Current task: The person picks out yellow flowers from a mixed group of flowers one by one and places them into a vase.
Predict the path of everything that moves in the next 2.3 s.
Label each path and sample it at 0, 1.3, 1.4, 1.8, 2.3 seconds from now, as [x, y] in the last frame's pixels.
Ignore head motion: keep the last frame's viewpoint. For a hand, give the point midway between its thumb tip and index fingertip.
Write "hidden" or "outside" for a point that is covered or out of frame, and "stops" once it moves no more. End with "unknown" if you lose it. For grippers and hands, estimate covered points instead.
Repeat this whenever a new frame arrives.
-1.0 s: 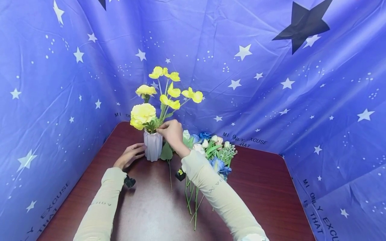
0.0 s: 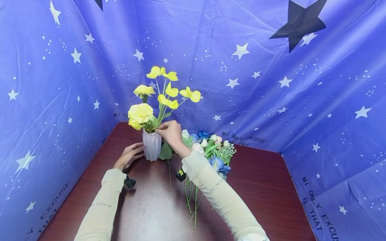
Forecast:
left hand: [149, 145] [148, 145] [149, 145] [146, 143] [114, 126]
right hand: [160, 130] [162, 130] [163, 130] [169, 127] [201, 122]

